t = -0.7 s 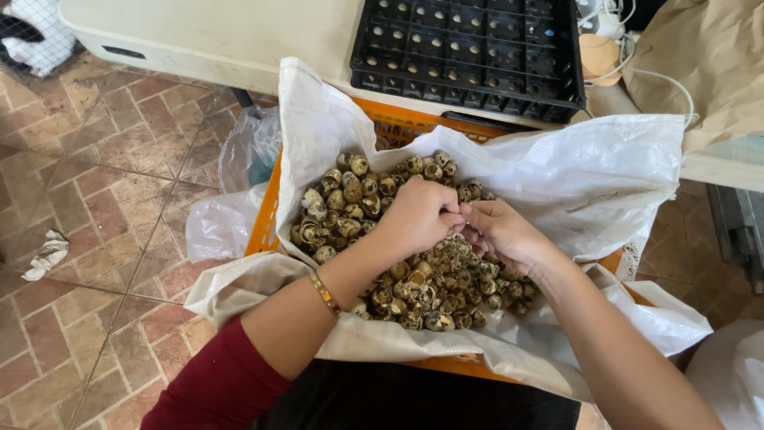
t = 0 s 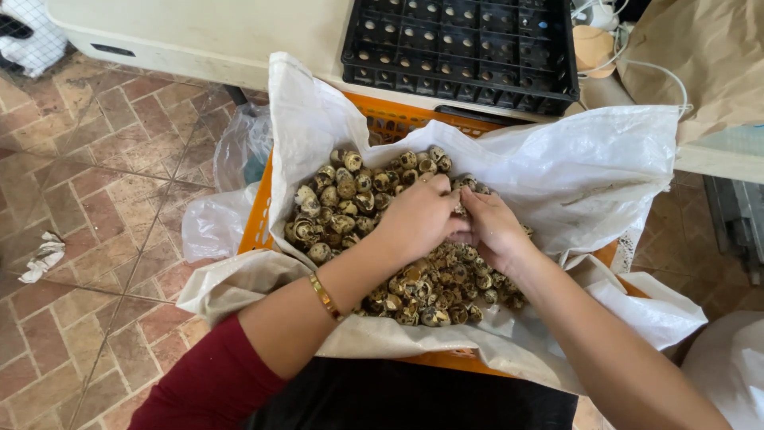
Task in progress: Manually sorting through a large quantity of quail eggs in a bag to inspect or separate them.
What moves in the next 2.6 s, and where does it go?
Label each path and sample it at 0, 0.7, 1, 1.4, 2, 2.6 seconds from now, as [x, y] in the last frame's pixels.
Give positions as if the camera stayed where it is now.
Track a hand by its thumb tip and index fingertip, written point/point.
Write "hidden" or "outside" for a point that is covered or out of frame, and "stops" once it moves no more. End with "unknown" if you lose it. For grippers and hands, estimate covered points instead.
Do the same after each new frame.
left hand: [463, 225]/[456, 205] [454, 203]/[438, 220] [462, 202]/[440, 226] [451, 192]/[446, 217] [438, 206]/[448, 195] [450, 211]/[450, 197]
right hand: [464, 186]/[444, 205] [443, 219]/[439, 188] [445, 214]/[446, 212] [451, 207]/[465, 227] [457, 212]/[455, 218] [454, 226]/[458, 210]

